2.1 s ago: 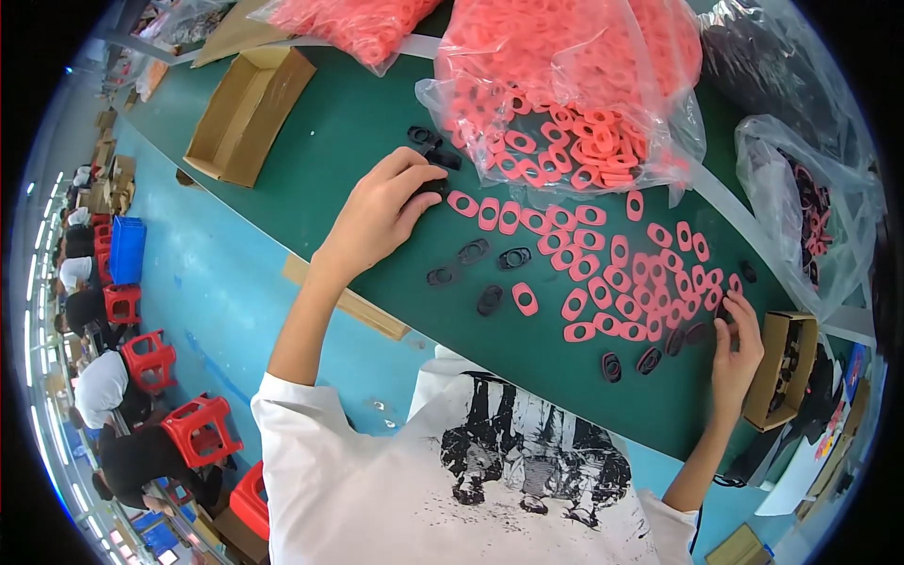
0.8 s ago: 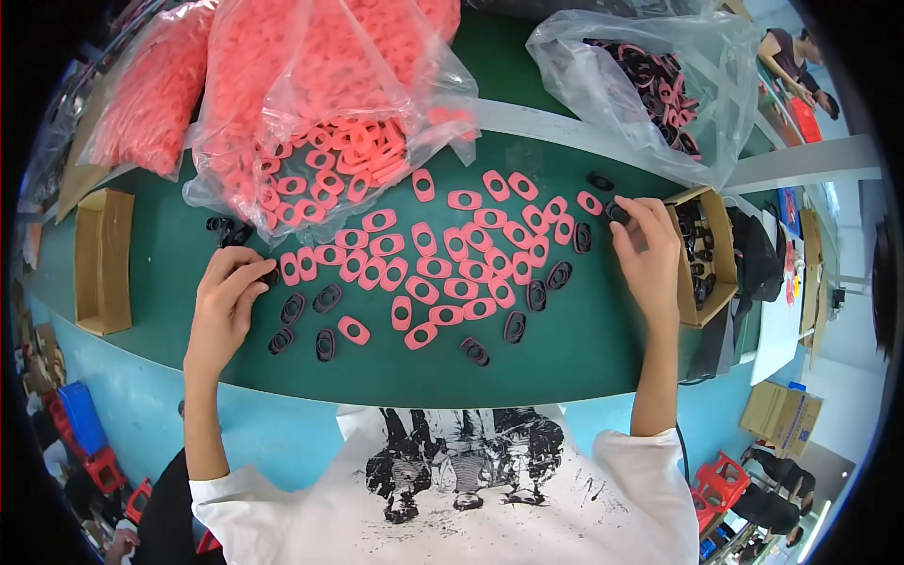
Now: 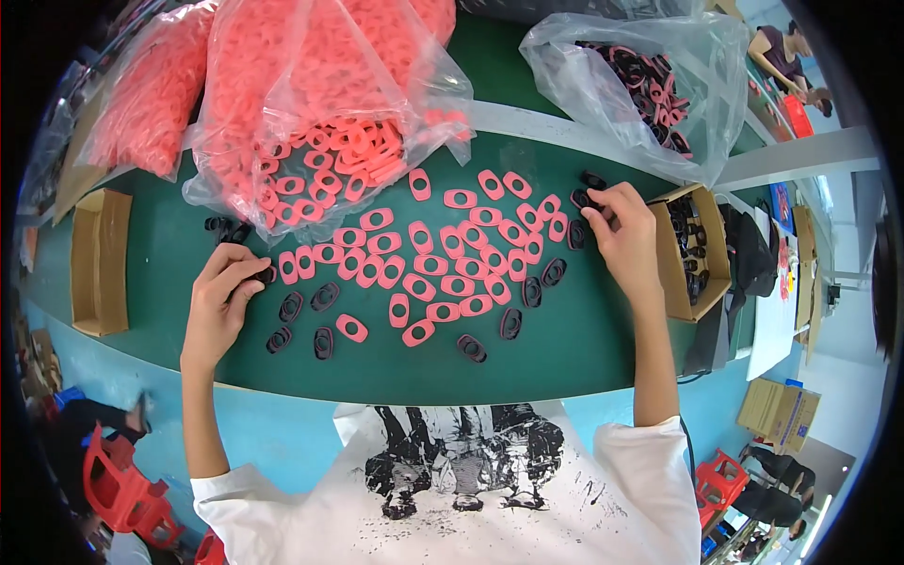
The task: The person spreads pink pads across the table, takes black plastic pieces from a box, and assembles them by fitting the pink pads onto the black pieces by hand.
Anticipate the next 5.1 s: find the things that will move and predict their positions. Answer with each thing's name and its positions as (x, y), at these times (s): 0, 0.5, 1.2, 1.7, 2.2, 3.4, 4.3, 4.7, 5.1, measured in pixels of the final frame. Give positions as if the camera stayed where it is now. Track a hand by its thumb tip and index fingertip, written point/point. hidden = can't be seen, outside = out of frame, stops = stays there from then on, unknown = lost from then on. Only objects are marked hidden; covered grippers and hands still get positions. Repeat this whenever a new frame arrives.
black oval plastic piece: (593, 181) (589, 173) (573, 185) (551, 207) (556, 204) hidden (551, 204) stops
small bunch of black plastic pieces: (226, 229) (226, 229) (226, 229) (226, 229) (226, 229) (353, 285) (409, 309) (343, 311) (313, 336)
left hand: (255, 282)/(262, 262) (259, 287)/(264, 266) (267, 291)/(261, 268) (266, 288)/(263, 265) (227, 257)/(207, 221) (362, 235)/(378, 260) (418, 284)/(449, 246) (364, 305)/(372, 261) (328, 330)/(348, 299)
right hand: (587, 211)/(591, 194) (599, 175)/(595, 160) (571, 193)/(575, 172) (567, 212)/(566, 186) (568, 215)/(565, 188) (460, 276)/(442, 221) (491, 297)/(488, 264) (588, 230)/(601, 211) (593, 259)/(591, 227)

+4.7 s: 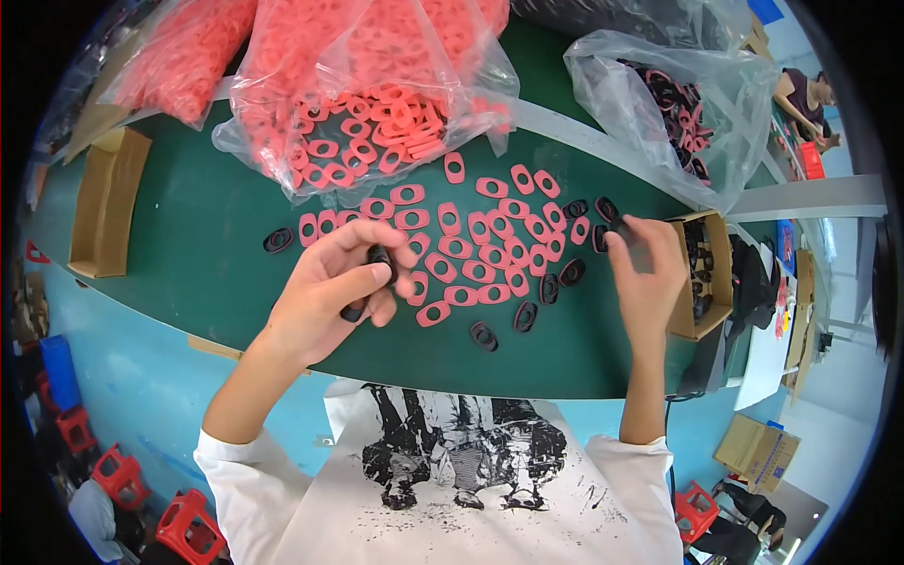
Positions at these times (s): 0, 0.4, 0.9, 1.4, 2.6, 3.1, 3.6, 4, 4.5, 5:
small bunch of black plastic pieces: (370, 275) (334, 299) (311, 320) (210, 280) hidden (228, 226) stops
bunch of assembled black oval pieces: (313, 286) (313, 286) (313, 286) (313, 286) (313, 286) (316, 287) (312, 315) (327, 308) (370, 283) (484, 343)
bunch of assembled black oval pieces: (537, 302) (537, 302) (537, 302) (537, 302) (537, 302) (537, 302) (537, 302) (537, 302) (555, 299) (527, 339)
few assembled black oval pieces: (603, 223) (603, 223) (598, 240) (580, 223) (604, 222) (559, 208) (657, 198) hidden hidden hidden
left hand: (385, 276)/(401, 234) (344, 297)/(369, 268) (315, 314)/(335, 296) (220, 262)/(229, 257) (249, 207)/(253, 191) (308, 290)/(300, 249) (314, 291)/(306, 290) (342, 302)/(331, 286) (372, 299)/(370, 280) (461, 343)/(479, 329)
right hand: (606, 238)/(622, 221) (608, 267)/(611, 235) (596, 263)/(606, 247) (571, 234)/(579, 217) (597, 232)/(603, 211) (550, 226)/(559, 200) (642, 170)/(649, 176) (621, 190)/(645, 153) (538, 297)/(552, 269) (498, 339)/(517, 315)

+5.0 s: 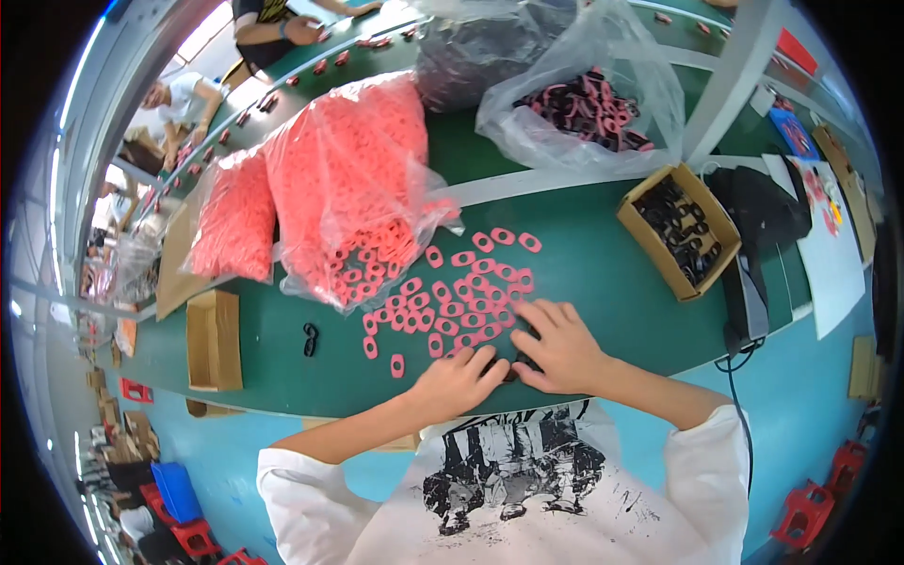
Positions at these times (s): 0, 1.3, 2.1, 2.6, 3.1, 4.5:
clear bag of black-and-pink parts: (586, 102) (576, 124) (563, 118) (573, 118) (579, 104) (582, 106)
bunch of assembled black oval pieces: (497, 370) (480, 357) (463, 246) (454, 190) (465, 143) hidden
left hand: (493, 378)/(499, 362) (492, 350)/(517, 325) (459, 232)/(466, 209) (451, 197)/(446, 184) (475, 150)/(476, 131) (529, 188)/(542, 184)
right hand: (520, 366)/(522, 341) (605, 47)/(612, 43) (643, 11)/(637, 16) (486, 241)/(477, 218) (529, 168)/(526, 140) (611, 195)/(604, 180)

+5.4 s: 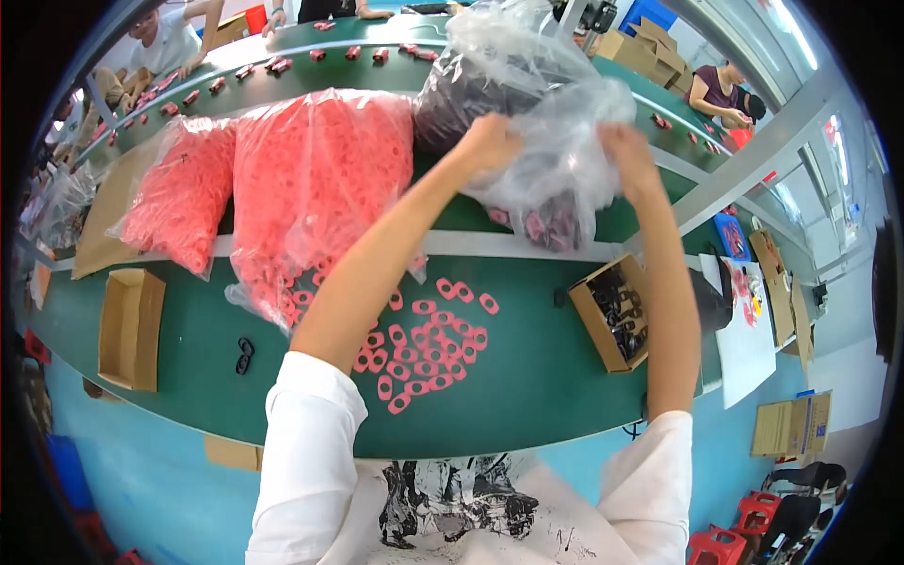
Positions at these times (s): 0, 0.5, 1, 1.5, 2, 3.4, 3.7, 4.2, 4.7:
clear bag of black-and-pink parts: (551, 167) (342, 166) (264, 2) hidden hidden hidden hidden hidden hidden
small bunch of black plastic pieces: (244, 355) (244, 355) (244, 355) (244, 355) (244, 355) (321, 424) (310, 421) (325, 416) (338, 407)
handful of black plastic pieces: hidden hidden hidden hidden hidden (495, 420) (481, 432) (442, 407) (399, 390)
left hand: (517, 137)/(505, 134) (315, 6)/(337, 12) (172, 117)/(167, 94) (265, 393)/(235, 348) (286, 370)/(244, 327) (311, 414)/(327, 395) (317, 429)/(303, 386) (331, 412)/(317, 404) (345, 426)/(334, 411)
right hand: (596, 124)/(592, 134) (300, 57)/(325, 10) outside (245, 62)/(248, 56) (519, 259)/(522, 235) (491, 426)/(486, 400) (485, 444)/(466, 414) (445, 421)/(429, 391) (408, 400)/(390, 378)

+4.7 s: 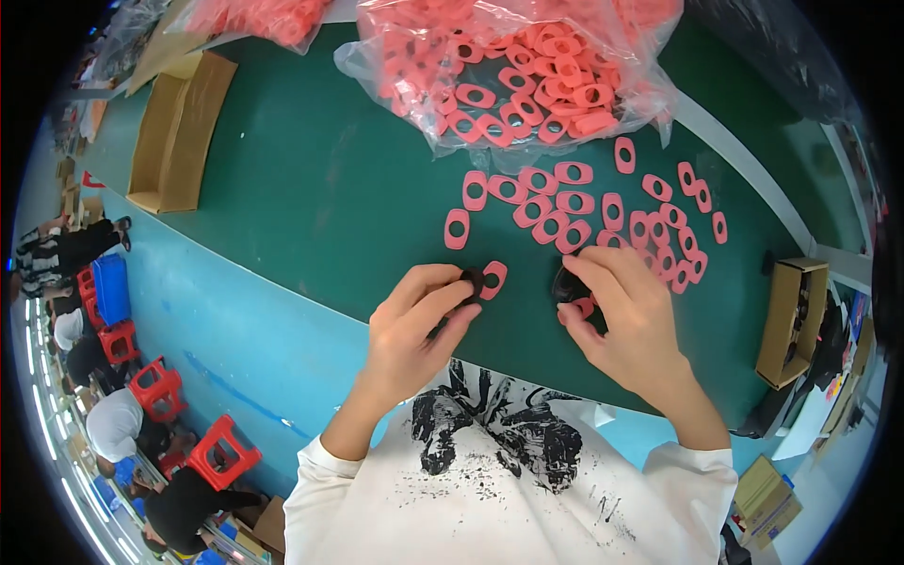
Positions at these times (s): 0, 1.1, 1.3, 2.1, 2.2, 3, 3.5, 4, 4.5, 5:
small bunch of black plastic pieces: (473, 282) (497, 273) (486, 273) (490, 263) (489, 268) (336, 233) (339, 173) stops
handful of black plastic pieces: (572, 287) (569, 284) (564, 282) (577, 281) (574, 281) (800, 298) (792, 284) (782, 326) stops
left hand: (468, 307)/(463, 286) (493, 286)/(492, 275) (487, 289)/(484, 273) (490, 281)/(492, 258) (489, 284)/(486, 261) (335, 233)/(335, 198) (740, 361)/(758, 343) (804, 304)/(815, 286) (763, 308)/(763, 291) (771, 311)/(773, 292)
right hand: (574, 304)/(572, 269) (572, 304)/(569, 270) (567, 302)/(560, 271) (583, 289)/(579, 264) (583, 297)/(579, 276) (807, 294)/(803, 283) (788, 276)/(798, 264) (776, 330)/(794, 300) (773, 320)/(790, 305) (781, 313)/(785, 309)

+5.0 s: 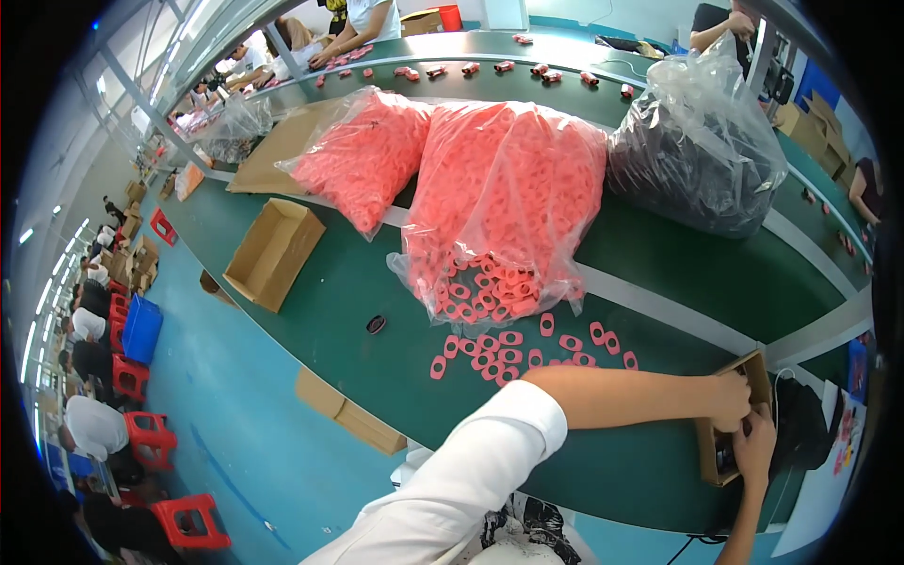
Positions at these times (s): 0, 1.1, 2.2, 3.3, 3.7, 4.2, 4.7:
handful of black plastic pieces: hidden (759, 351) (410, 354) (413, 355) (421, 359) (430, 366) (430, 369)
handful of black plastic pieces: (743, 428) (768, 417) (680, 418) (680, 420) (679, 420) (614, 443) (598, 447)
left hand: (733, 425)/(735, 409) (771, 327)/(758, 354) (419, 367)/(421, 339) (421, 382)/(433, 363) (422, 381)/(432, 353) (424, 380)/(445, 357) (432, 384)/(450, 360)
right hand: (739, 422)/(745, 417) (794, 392)/(780, 387) (670, 420)/(681, 401) (676, 420)/(681, 404) (675, 420)/(680, 413) (605, 452)/(616, 425) (589, 457)/(597, 432)

